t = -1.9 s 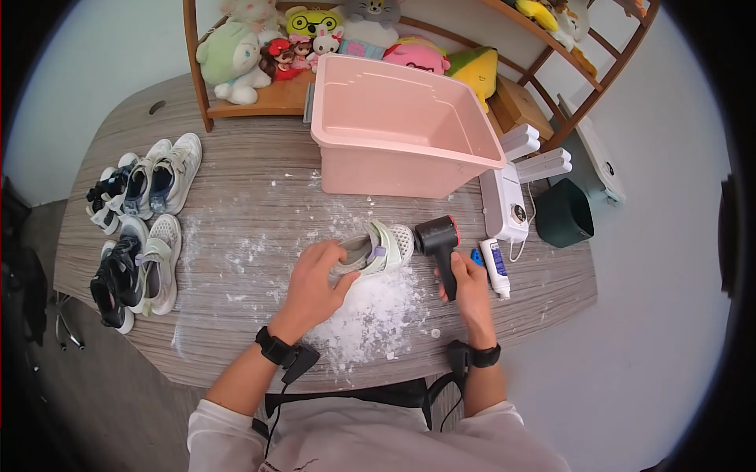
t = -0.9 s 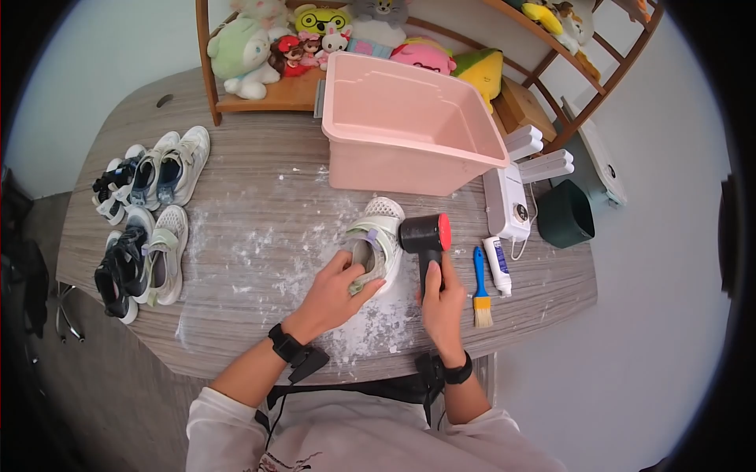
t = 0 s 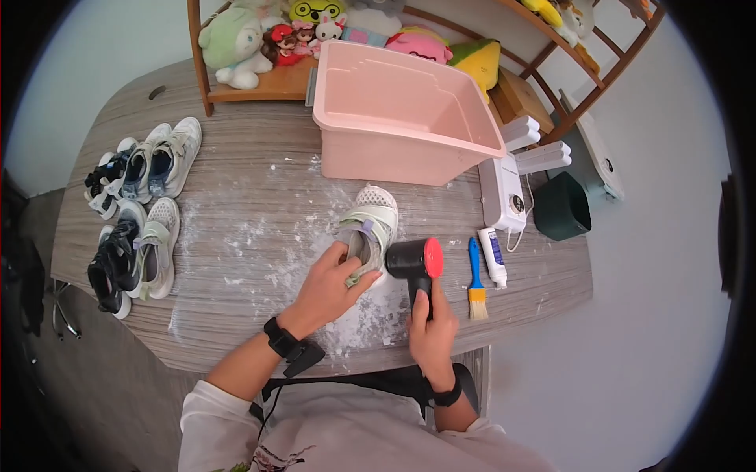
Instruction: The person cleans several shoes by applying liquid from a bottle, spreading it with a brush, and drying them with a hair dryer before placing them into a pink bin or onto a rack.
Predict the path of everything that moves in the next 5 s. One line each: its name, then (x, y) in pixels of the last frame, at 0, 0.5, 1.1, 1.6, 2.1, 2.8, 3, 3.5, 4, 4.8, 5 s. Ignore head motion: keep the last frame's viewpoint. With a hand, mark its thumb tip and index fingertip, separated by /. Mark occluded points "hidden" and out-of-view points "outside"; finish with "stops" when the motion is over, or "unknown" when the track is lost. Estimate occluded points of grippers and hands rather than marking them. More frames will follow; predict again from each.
white sneaker with pale green straps: (367, 232) (367, 231) (365, 230) (372, 241) (371, 243) (378, 274) (377, 283) (367, 292) (369, 290) (367, 297) (369, 297)
black and red hair dryer: (416, 267) (417, 285) (410, 299) (423, 273) (439, 255) (453, 284) (448, 285) (427, 283) (405, 255) (391, 238) (363, 217)
left hand: (376, 278)/(358, 273) (364, 285)/(366, 270) (362, 284)/(366, 269) (355, 273)/(344, 252) (337, 250)/(333, 235) (337, 252)/(340, 242) (336, 253)/(340, 243) (336, 254)/(344, 246) (335, 252)/(345, 245) (337, 253)/(350, 248) (338, 253)/(351, 248)
right hand: (420, 295)/(430, 275) (422, 310)/(433, 287) (405, 328)/(425, 304) (430, 293)/(433, 282) (449, 273)/(444, 266) (470, 301)/(465, 292) (465, 301)/(461, 291) (448, 298)/(443, 287) (420, 274)/(422, 260) (415, 250)/(412, 243) (386, 220)/(384, 214)

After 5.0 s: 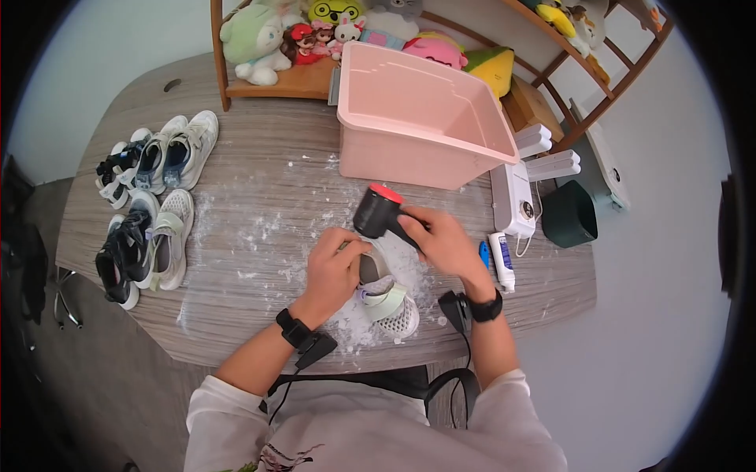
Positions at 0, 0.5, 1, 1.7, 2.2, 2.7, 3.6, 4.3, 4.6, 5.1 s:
white sneaker with pale green straps: (384, 295) (381, 299) (384, 298) (387, 295) (388, 295) (392, 264) (408, 255) (577, 180) (570, 141) (550, 130)
black and red hair dryer: (383, 216) (357, 214) (393, 224) (420, 266) (457, 298) (451, 245) stops
left hand: (355, 251)/(368, 246) (357, 253)/(368, 250) (358, 254)/(369, 251) (357, 254)/(369, 251) (357, 255)/(367, 250) (347, 248)/(349, 239) (362, 266)/(361, 270) (364, 256)/(364, 259) stops
right hand: (404, 219)/(401, 214) (377, 213)/(375, 221) (415, 231)/(406, 225) (443, 284)/(436, 268) (481, 314)/(473, 297) (453, 273)/(471, 250) (395, 297)/(421, 263) (578, 198)/(594, 193) (581, 138)/(592, 138) (549, 131)/(567, 131)

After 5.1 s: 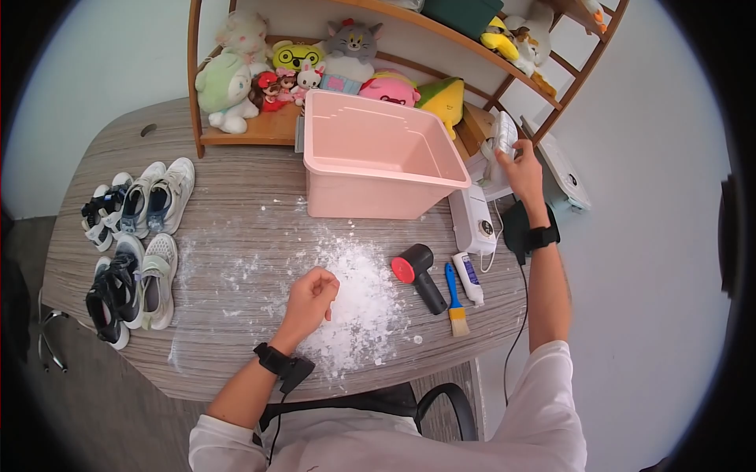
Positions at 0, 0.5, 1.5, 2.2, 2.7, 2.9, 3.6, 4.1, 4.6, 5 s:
white sneaker with pale green straps: (499, 151) (493, 161) stops
white sneaker with pale green straps: (157, 280) (157, 280) (159, 275) (270, 273) (321, 251) (320, 250) (321, 249) (321, 249) (321, 248) (325, 256)
blue and yellow paintbrush: (455, 302) (455, 302) (455, 302) (455, 302) (455, 302) (464, 301) (327, 322) (322, 317) (359, 292) (383, 272)
left hand: (336, 282)/(335, 288) (337, 284)/(336, 288) (163, 305)/(147, 290) (265, 319)/(261, 302) (313, 280)/(302, 271) (307, 274)/(299, 271) (301, 273)/(296, 268) stops
right hand: (497, 152)/(514, 149) (476, 177)/(497, 177) (443, 298)/(452, 296) (459, 309)/(468, 302) (453, 303)/(466, 286) (458, 310)/(467, 296) (323, 328)/(328, 316) (317, 326)/(326, 317) (351, 299)/(362, 290) (372, 275)/(383, 269)

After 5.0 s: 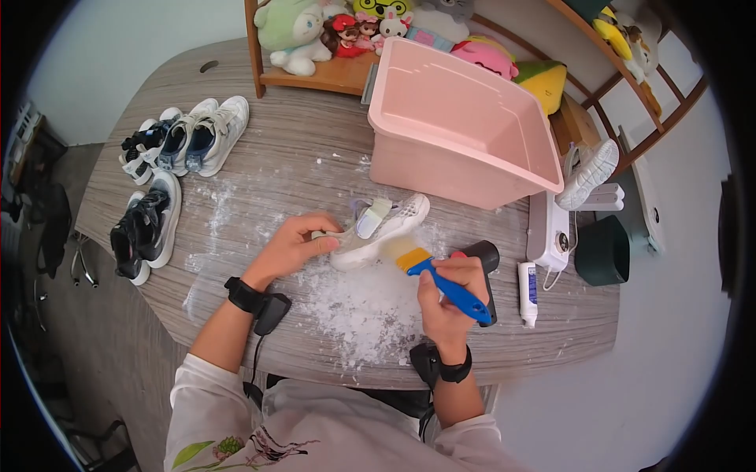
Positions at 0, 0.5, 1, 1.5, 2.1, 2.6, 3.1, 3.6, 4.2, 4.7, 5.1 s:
white sneaker with pale green straps: (378, 230) (380, 232) (378, 232) (381, 234) (379, 232) (381, 232) (381, 231) (379, 233) (367, 236) (368, 237) (364, 244)
blue and yellow paintbrush: (437, 278) (429, 290) (434, 278) (469, 247) (457, 273) (418, 296) (412, 302) (482, 267) (468, 284) stops
left hand: (338, 245)/(340, 240) (338, 240)/(340, 237) (338, 240)/(340, 236) (338, 241)/(341, 237) (338, 241)/(339, 238) (337, 243)/(339, 238) (338, 243)/(340, 239) (334, 241)/(338, 234) (329, 220)/(328, 212) stops
right hand: (424, 273)/(438, 271) (415, 285)/(431, 282) (426, 270)/(440, 269) (459, 245)/(471, 244) (450, 262)/(460, 263) (408, 286)/(421, 285) (399, 292)/(414, 289) (471, 256)/(481, 260) (455, 268)/(459, 271) stops

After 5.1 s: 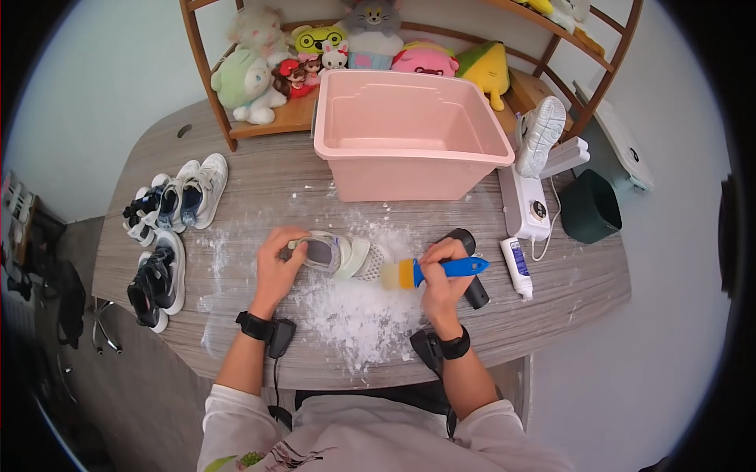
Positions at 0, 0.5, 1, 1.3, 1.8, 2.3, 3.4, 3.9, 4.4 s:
white sneaker with pale green straps: (343, 256) (332, 282) (330, 289) (338, 309) (338, 313) (338, 314) (336, 296) (333, 287) (326, 272)
blue and yellow paintbrush: (432, 271) (417, 276) (407, 262) (395, 259) (394, 258) (397, 264) (408, 272) stops
left hand: (305, 244)/(306, 236) (306, 245)/(311, 238) (310, 253)/(316, 244) (328, 266)/(333, 258) (332, 270)/(335, 261) (332, 270)/(335, 260) (321, 256)/(323, 248) (312, 250)/(313, 244) (293, 239)/(294, 233)
right hand: (424, 261)/(427, 261) (418, 245)/(413, 256) (404, 244)/(402, 255) (403, 242)/(398, 254) (405, 241)/(395, 252) (412, 240)/(398, 256) (431, 234)/(414, 261) stops

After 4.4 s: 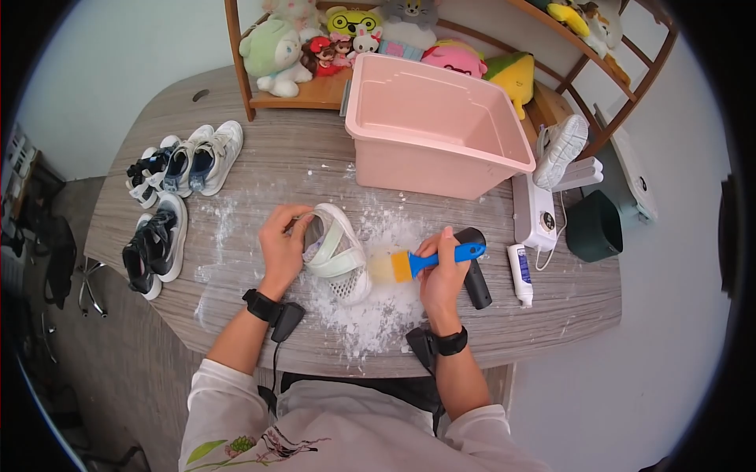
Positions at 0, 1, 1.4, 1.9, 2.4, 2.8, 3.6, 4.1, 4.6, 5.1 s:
white sneaker with pale green straps: (337, 254) (347, 248) (351, 249) (373, 247) (372, 236) (366, 229) (369, 226) (364, 223) stops
blue and yellow paintbrush: (424, 262) (505, 261) (492, 271) stops
white bottle with blue label: (520, 274) (520, 274) (520, 274) (522, 265) (533, 258) (474, 224) (439, 244) (415, 259) stops
left hand: (307, 216)/(309, 210) (313, 224)/(308, 212) (327, 236)/(325, 215) (349, 270)/(347, 229) (350, 259)/(342, 235) (344, 251)/(331, 240) (346, 248)/(329, 241) (346, 246)/(323, 241) (343, 248)/(328, 243) (343, 248)/(329, 246)
right hand: (454, 228)/(430, 256) (493, 240)/(508, 256) (484, 253)/(499, 256) (516, 267)/(533, 262) (524, 261)/(538, 242) (469, 231)/(483, 208) (427, 261)/(443, 228) (404, 275)/(413, 242) (403, 270)/(416, 238) (398, 275)/(412, 241)

